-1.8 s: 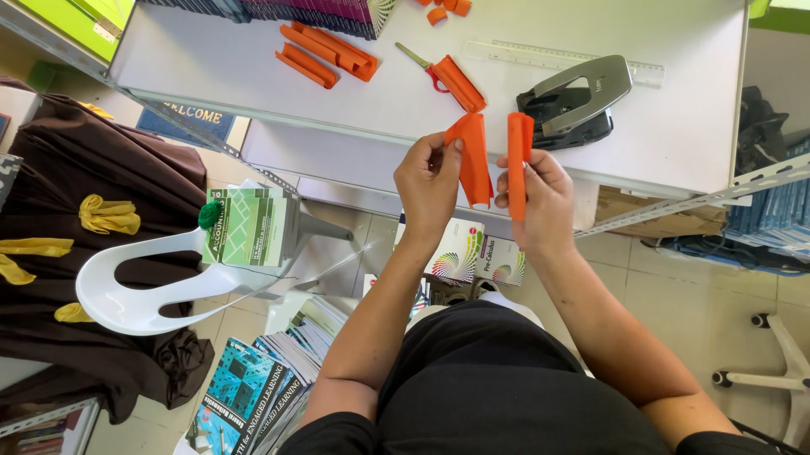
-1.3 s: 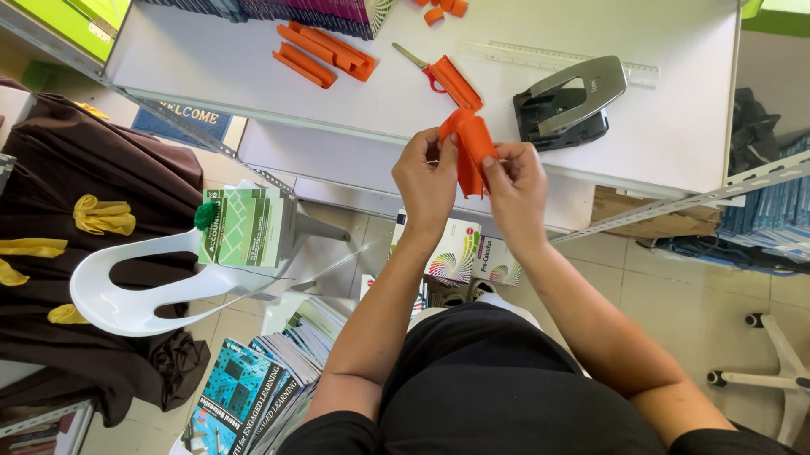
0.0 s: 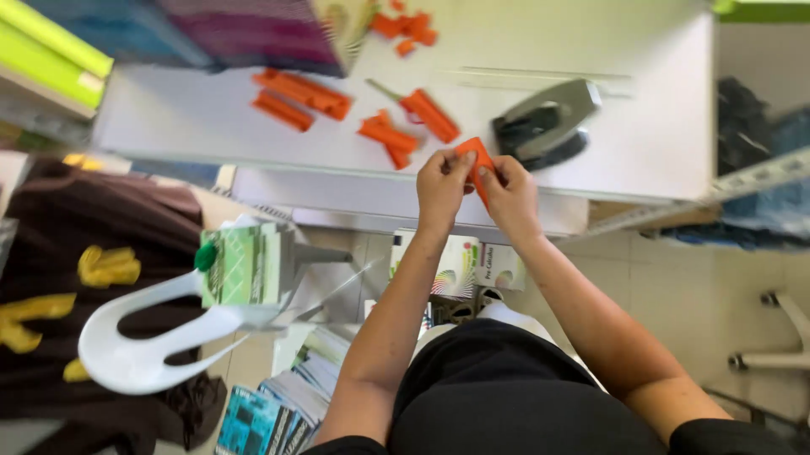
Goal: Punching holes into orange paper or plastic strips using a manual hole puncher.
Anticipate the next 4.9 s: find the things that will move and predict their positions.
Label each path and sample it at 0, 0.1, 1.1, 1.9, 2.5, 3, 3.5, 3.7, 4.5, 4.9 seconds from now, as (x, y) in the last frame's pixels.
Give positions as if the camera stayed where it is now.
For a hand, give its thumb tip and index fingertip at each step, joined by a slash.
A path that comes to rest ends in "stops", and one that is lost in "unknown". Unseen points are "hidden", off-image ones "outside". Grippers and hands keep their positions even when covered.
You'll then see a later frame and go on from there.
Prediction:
curled orange strip: (477, 167) (525, 169) (553, 174) (550, 176) (553, 176) (555, 180) (560, 193) (555, 202) (359, 139) (372, 125)
loose curled orange strips: (390, 138) (390, 138) (390, 138) (390, 138) (390, 138) (390, 138) (390, 138) (390, 138) (390, 138) (372, 150)
left hand: (469, 153)/(467, 157) (507, 128)/(493, 121) (614, 107)/(597, 100) (614, 110)/(593, 104) (608, 112)/(595, 97) (610, 130)/(603, 115) (567, 116)/(542, 73) (523, 150)/(510, 136) (351, 154)/(343, 153) (364, 157)/(343, 141)
right hand: (484, 169)/(483, 168) (528, 173)/(527, 175) (546, 176)/(556, 174) (544, 178)/(553, 176) (545, 178)/(553, 176) (541, 176)/(552, 179) (554, 187)/(561, 183) (548, 195)/(554, 189) (390, 138)/(393, 133) (396, 135)/(398, 131)

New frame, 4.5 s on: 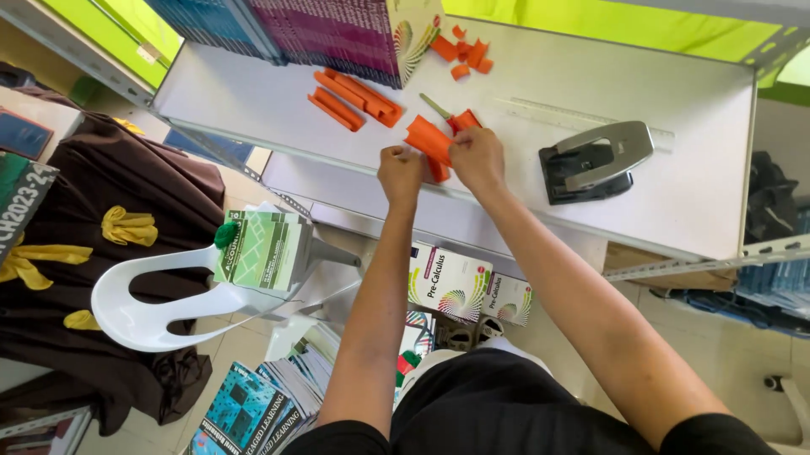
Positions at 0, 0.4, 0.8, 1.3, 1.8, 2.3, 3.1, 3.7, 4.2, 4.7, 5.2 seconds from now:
curled orange strip: (429, 139) (434, 127) (422, 130) (428, 134) (427, 130) (420, 112) (411, 103) stops
loose curled orange strips: (437, 167) (433, 153) (428, 139) (435, 142) (435, 137) (428, 120) (421, 117) (421, 117) (421, 117) hidden hidden
curled orange strip bundle: (338, 109) (338, 109) (338, 109) (338, 109) (338, 109) (338, 109) (332, 95) (394, 135) (475, 127) (437, 116) (427, 107)
left hand: (410, 153)/(402, 150) (425, 158)/(407, 138) (436, 151)/(411, 140) (425, 145)/(418, 143) (437, 147)/(432, 146) (424, 130)/(420, 131) (343, 104)/(340, 115) (388, 150)/(385, 153) (465, 129)/(465, 131) (402, 120)/(405, 127) (416, 113)/(416, 118)
right hand: (456, 145)/(459, 141) (459, 144)/(461, 140) (446, 150)/(452, 142) (450, 158)/(453, 145) (449, 153)/(453, 141) (442, 129)/(452, 120) (360, 107)/(354, 99) (403, 153)/(406, 151) (476, 146)/(473, 147) (441, 126)/(447, 116) (435, 121)/(445, 109)

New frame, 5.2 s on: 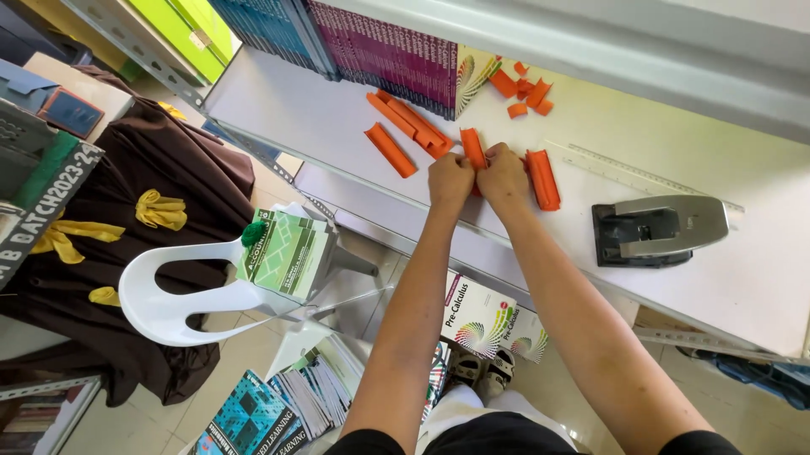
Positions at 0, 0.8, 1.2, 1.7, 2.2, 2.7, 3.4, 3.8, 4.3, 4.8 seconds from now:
curled orange strip bundle: (473, 152) (462, 152) (461, 139) (501, 158) (539, 163) (581, 185) (520, 192) (527, 192) (566, 196) (553, 215)
curled orange strip: (391, 150) (458, 148) (461, 136) (492, 155) (523, 159) hidden hidden hidden hidden hidden
left hand: (462, 157)/(460, 161) (457, 166)/(443, 146) (453, 160)/(447, 149) (480, 160)/(483, 163) (515, 164)/(514, 166) (462, 160)/(447, 167) (460, 159)/(458, 159) (453, 157)/(452, 158) (562, 217)/(554, 193) (542, 221)/(553, 202)
right hand: (480, 166)/(492, 155) (489, 160)/(493, 152) (472, 163)/(486, 148) (506, 158)/(496, 158) (543, 161)/(542, 156) (578, 182)/(576, 172) (517, 189)/(515, 185) (522, 188)/(522, 184) (562, 202)/(563, 196) (555, 225)/(569, 211)

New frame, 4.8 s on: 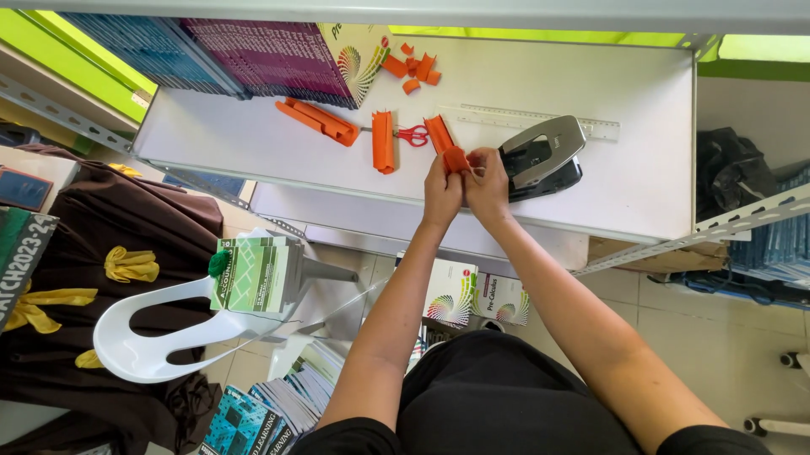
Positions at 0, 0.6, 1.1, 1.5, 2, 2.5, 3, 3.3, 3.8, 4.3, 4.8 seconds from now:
gray and black hole puncher: (542, 159) (542, 159) (542, 159) (542, 159) (542, 159) (542, 159) (542, 159) (542, 159) (542, 159) (553, 157) (560, 159)
curled orange strip bundle: (456, 161) (457, 164) (463, 167) (462, 169) (458, 167) (466, 171) (507, 189) (533, 198) (566, 199) (558, 193) (546, 197)
left hand: (453, 170)/(458, 150) (464, 173)/(468, 162) (461, 175)/(467, 167) (458, 170)/(470, 172) (455, 172)/(470, 166) (456, 160)/(469, 133) (493, 163)/(507, 147) (522, 172)/(539, 157) (560, 157)/(564, 142) (553, 175)/(546, 163) (559, 178)/(553, 166)
right hand: (467, 171)/(474, 156) (465, 170)/(465, 157) (459, 176)/(457, 168) (454, 187)/(451, 175) (457, 183)/(454, 171) (467, 176)/(458, 173) (508, 186)/(501, 192) (535, 198)/(526, 202) (568, 212)/(558, 218) (566, 210)/(561, 208) (554, 210)/(550, 208)

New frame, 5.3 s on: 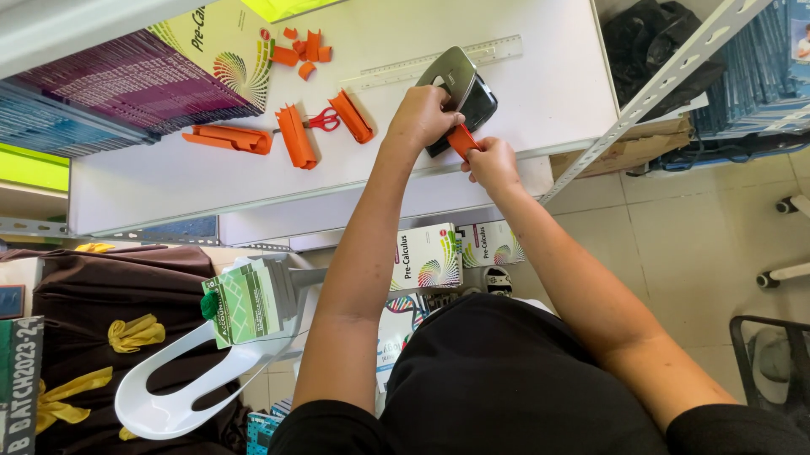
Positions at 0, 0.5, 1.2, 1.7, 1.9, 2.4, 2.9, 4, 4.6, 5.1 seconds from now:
gray and black hole puncher: (457, 99) (458, 99) (451, 98) (450, 98) (451, 98) (450, 100) (443, 109) (455, 97) stops
curled orange strip bundle: (462, 142) (462, 137) (463, 138) (463, 139) (463, 138) (464, 140) (470, 149) (479, 148) (410, 157) (333, 146)
left hand: (459, 119)/(449, 112) (472, 109)/(446, 118) (495, 43)/(482, 61) (494, 37)/(483, 54) (493, 36)/(485, 54) (492, 41)/(483, 64) (511, 59)/(499, 27) (457, 67)/(436, 33) (401, 142)/(405, 144) (309, 145)/(309, 147)
right hand: (470, 151)/(466, 151) (470, 151)/(467, 150) (469, 149)/(465, 151) (469, 148)/(465, 151) (469, 147)/(465, 151) (469, 149)/(464, 152) (468, 153)/(464, 158) (489, 160)/(486, 161) (420, 160)/(419, 162) (345, 151)/(354, 144)

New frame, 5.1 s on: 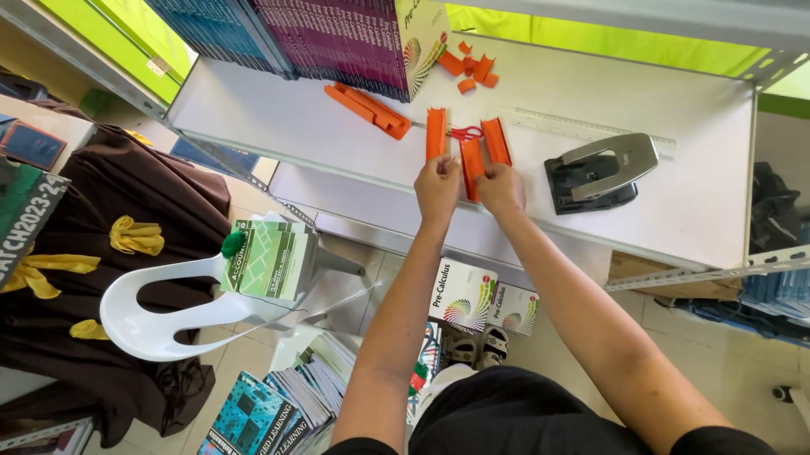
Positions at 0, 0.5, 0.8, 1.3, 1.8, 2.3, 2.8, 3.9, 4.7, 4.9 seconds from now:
curled orange strip bundle: (472, 168) (462, 137) (462, 141) (460, 157) stops
stack of short orange strips: (496, 143) (496, 143) (502, 153) (513, 181) (514, 181) (512, 180) (512, 185) (520, 176) (568, 197) (568, 201)
left hand: (458, 158)/(451, 158) (465, 158)/(462, 154) (478, 161)/(477, 162) (503, 177)/(496, 178) (505, 181)/(502, 175) (505, 179)/(508, 174) (518, 183)/(512, 186) (517, 179)/(514, 191) (566, 186)/(573, 164) (563, 187)/(571, 168)
right hand: (478, 177)/(485, 174) (509, 141)/(521, 132) (511, 155)/(517, 148) (518, 187)/(527, 179) (522, 195)/(525, 177) (519, 195)/(524, 177) (520, 198)/(527, 184) (525, 208)/(533, 181) (570, 209)/(567, 197) (566, 210)/(570, 200)

